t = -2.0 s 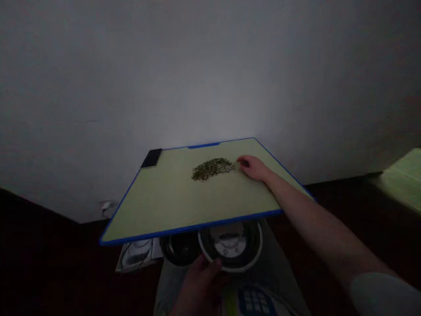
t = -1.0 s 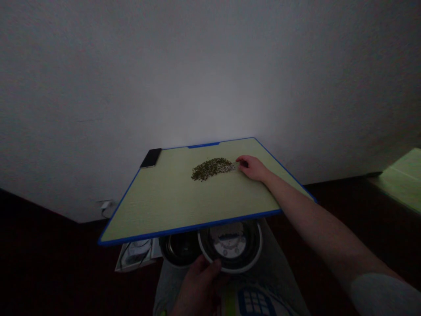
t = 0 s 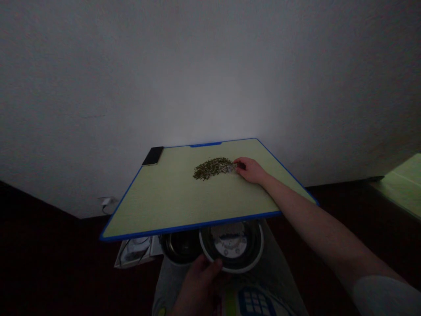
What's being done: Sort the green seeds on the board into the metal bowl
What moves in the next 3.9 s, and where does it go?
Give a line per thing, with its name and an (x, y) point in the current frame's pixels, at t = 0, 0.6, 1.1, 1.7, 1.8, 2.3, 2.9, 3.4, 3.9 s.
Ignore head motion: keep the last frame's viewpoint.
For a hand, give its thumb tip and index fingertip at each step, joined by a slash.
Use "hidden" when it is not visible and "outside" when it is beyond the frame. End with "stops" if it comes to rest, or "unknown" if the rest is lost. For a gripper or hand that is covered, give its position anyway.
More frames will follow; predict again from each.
right hand: (237, 170)/(232, 165) (236, 169)/(230, 165) (235, 169)/(230, 164) (234, 169)/(229, 165) (234, 169)/(229, 164) (232, 169)/(227, 163) (229, 170)/(223, 165) stops

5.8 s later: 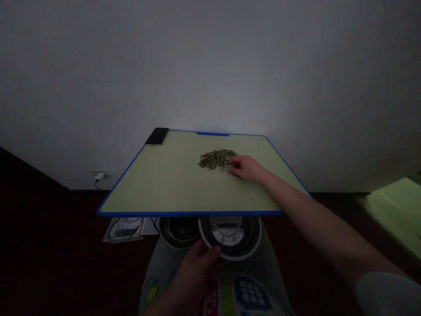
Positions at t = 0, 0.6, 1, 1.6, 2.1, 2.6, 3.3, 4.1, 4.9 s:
clear plastic protractor: (228, 168) (237, 172) (259, 174) (246, 174) (234, 177) (228, 173) (221, 184) (227, 203) (233, 213)
right hand: (229, 170)/(227, 167) (234, 169)/(231, 166) (257, 170)/(259, 170) (247, 171)/(248, 172) (235, 174)/(236, 174) (230, 169)/(228, 167) (220, 182)/(214, 180) (226, 199)/(219, 196) (233, 210)/(227, 209)

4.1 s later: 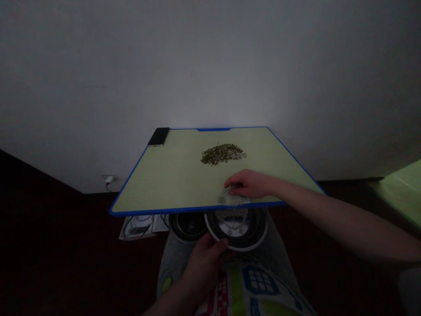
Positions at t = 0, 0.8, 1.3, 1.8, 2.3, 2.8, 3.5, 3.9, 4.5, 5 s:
clear plastic protractor: (232, 197) (238, 206) (259, 170) (241, 161) (238, 159) (238, 157) (234, 161) (236, 156) (234, 160) (230, 160)
right hand: (230, 193)/(224, 190) (238, 203)/(232, 202) (260, 167)/(258, 167) (244, 159)/(242, 158) (241, 158)/(239, 157) (239, 155)/(236, 154) (236, 158)/(233, 157) (237, 156)/(234, 155) (234, 157)/(232, 156) (231, 157)/(228, 155)

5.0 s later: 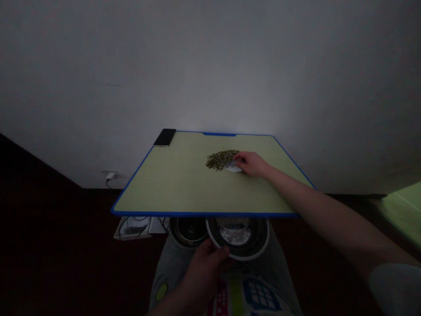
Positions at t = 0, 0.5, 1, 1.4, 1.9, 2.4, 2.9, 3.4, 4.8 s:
clear plastic protractor: (234, 166) (232, 167) (230, 166) (229, 165) (229, 164) (228, 164) (227, 164) stops
right hand: (236, 163)/(232, 161) (234, 164)/(230, 162) (233, 164)/(230, 163) (233, 165)/(229, 164) (232, 164)/(228, 163) (230, 165)/(226, 164) (231, 164)/(227, 163) (229, 165)/(225, 163) (224, 164)/(219, 163)

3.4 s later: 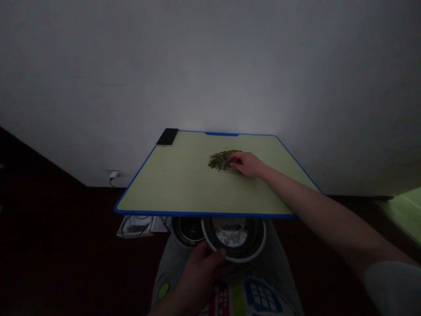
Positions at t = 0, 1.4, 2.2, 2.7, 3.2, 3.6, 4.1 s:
white-rimmed metal bowl: (234, 236) (235, 236) (234, 236) (234, 236) (234, 237) (234, 236) (248, 234)
clear plastic protractor: (228, 164) (226, 164) (226, 186) (230, 201) (232, 200) (228, 205) (249, 213)
left hand: (230, 248)/(225, 241) (229, 248)/(226, 240) (231, 248)/(226, 239) (231, 250)/(226, 241) (231, 249)/(227, 240) (231, 249)/(227, 240) (246, 246)/(240, 237)
right hand: (231, 165)/(227, 163) (226, 164)/(221, 163) (225, 183)/(220, 182) (230, 198)/(225, 197) (229, 195)/(224, 193) (223, 200)/(217, 198) (247, 210)/(240, 207)

